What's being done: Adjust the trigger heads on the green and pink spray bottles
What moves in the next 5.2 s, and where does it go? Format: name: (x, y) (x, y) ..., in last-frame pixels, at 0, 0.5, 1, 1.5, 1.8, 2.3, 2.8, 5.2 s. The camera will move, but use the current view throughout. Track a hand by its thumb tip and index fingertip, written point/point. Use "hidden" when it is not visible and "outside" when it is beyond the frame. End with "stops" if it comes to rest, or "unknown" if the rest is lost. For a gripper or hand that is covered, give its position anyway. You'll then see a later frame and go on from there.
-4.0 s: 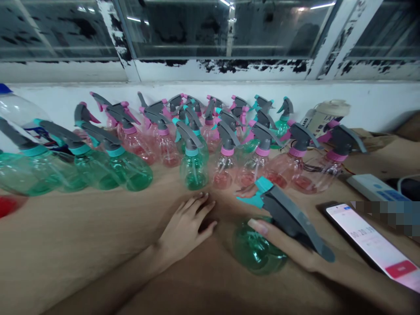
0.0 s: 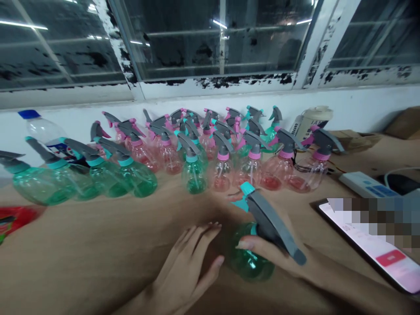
green spray bottle with grey and teal trigger: (255, 243) (198, 257) (161, 206) (164, 179) (164, 172) stops
green spray bottle with grey and teal trigger: (194, 170) (194, 170) (194, 170) (194, 170) (193, 169) (197, 194) (229, 256) (260, 249)
left hand: (219, 256)/(222, 229) (210, 289)/(199, 237) (162, 220)/(151, 199) (168, 186)/(153, 169) (170, 178)/(154, 164) (164, 185)/(148, 169) (232, 300)/(215, 226) (207, 222)/(209, 207)
right hand: (242, 242)/(237, 208) (155, 282)/(168, 212) (179, 221)/(184, 189) (192, 172)/(201, 156) (185, 167)/(196, 157) (185, 195)/(201, 178) (226, 272)/(234, 236) (248, 235)/(250, 232)

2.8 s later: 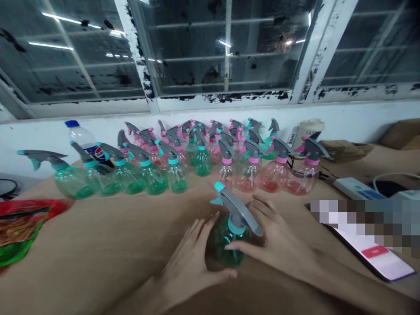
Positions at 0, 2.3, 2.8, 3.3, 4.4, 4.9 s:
green spray bottle with grey and teal trigger: (231, 238) (255, 229) (253, 226) (251, 223) (249, 223) (255, 233)
left hand: (233, 276)/(220, 216) (212, 216)/(214, 202) (213, 215)/(215, 203) (214, 214)/(215, 204) (215, 215)/(215, 203) (213, 212)/(214, 204)
right hand: (229, 247)/(235, 222) (246, 219)/(248, 216) unknown

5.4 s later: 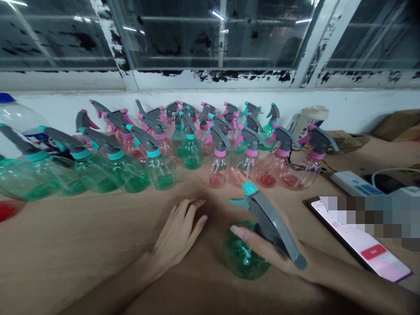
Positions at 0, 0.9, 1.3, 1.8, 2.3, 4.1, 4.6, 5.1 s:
green spray bottle with grey and teal trigger: (251, 241) (255, 252) (241, 257) (190, 190) (189, 168) stops
pink spray bottle with grey and pink trigger: (219, 164) (219, 164) (219, 164) (219, 164) (218, 165) hidden (249, 235) (248, 235)
left hand: (203, 216)/(204, 204) (230, 287)/(224, 225) (246, 294)/(233, 231) (192, 202)/(181, 180) (191, 177)/(176, 160) (216, 240)/(214, 204) (205, 221)/(211, 210) (206, 221)/(209, 208)
right hand: (240, 231)/(231, 197) (236, 236)/(233, 215) (225, 290)/(221, 212) (228, 201)/(230, 162) (213, 166)/(224, 151) unknown

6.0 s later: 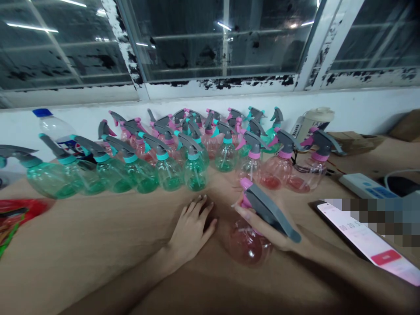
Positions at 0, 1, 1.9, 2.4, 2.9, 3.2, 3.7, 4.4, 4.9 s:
pink spray bottle with grey and pink trigger: (251, 230) (249, 231) (250, 236) (249, 236) (253, 239) (249, 237) (249, 237) (253, 245) (254, 245)
right hand: (239, 209)/(243, 212) (236, 220)/(232, 202) (234, 226)/(234, 184) (237, 220)/(233, 203) (238, 220)/(239, 216) (235, 229)/(235, 188) (234, 229)/(230, 200) (237, 233)/(234, 222) unknown

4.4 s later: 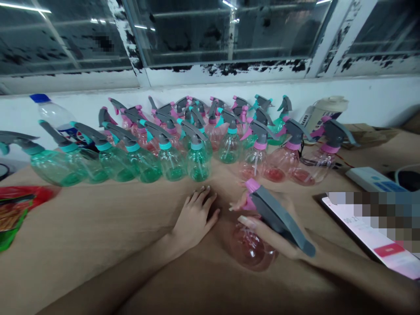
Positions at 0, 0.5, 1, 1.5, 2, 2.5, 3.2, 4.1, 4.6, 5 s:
pink spray bottle with grey and pink trigger: (257, 234) (256, 234) (256, 235) (228, 170) (226, 158) stops
pink spray bottle with grey and pink trigger: (255, 157) (255, 157) (255, 157) (255, 157) (255, 157) (255, 157) (262, 161) (255, 245) (238, 226) (238, 207)
left hand: (216, 210)/(216, 196) (217, 211)/(216, 197) (218, 211)/(216, 198) (217, 211)/(215, 197) (216, 209)/(214, 196) (217, 206)/(215, 193) (217, 205)/(215, 192) (249, 278)/(242, 216) (241, 263)/(239, 208) (226, 253)/(223, 200)

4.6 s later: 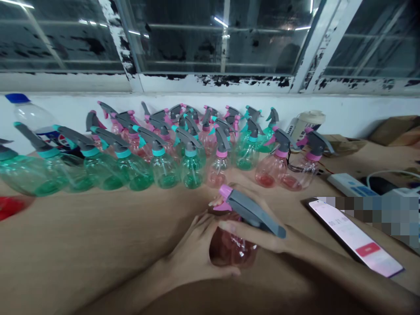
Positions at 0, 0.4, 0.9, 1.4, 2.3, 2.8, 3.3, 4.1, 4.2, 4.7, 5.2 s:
pink spray bottle with grey and pink trigger: (236, 234) (237, 215) (239, 212) (240, 217) (241, 217) (240, 218) (241, 220) stops
left hand: (238, 273)/(235, 215) (222, 264)/(218, 208) (222, 261)/(218, 208) (223, 261)/(217, 210) stops
right hand: (224, 226)/(216, 206) (229, 200)/(229, 200) (227, 195)/(238, 202) (229, 204)/(223, 187) (229, 200)/(240, 207) (228, 211)/(224, 185) unknown

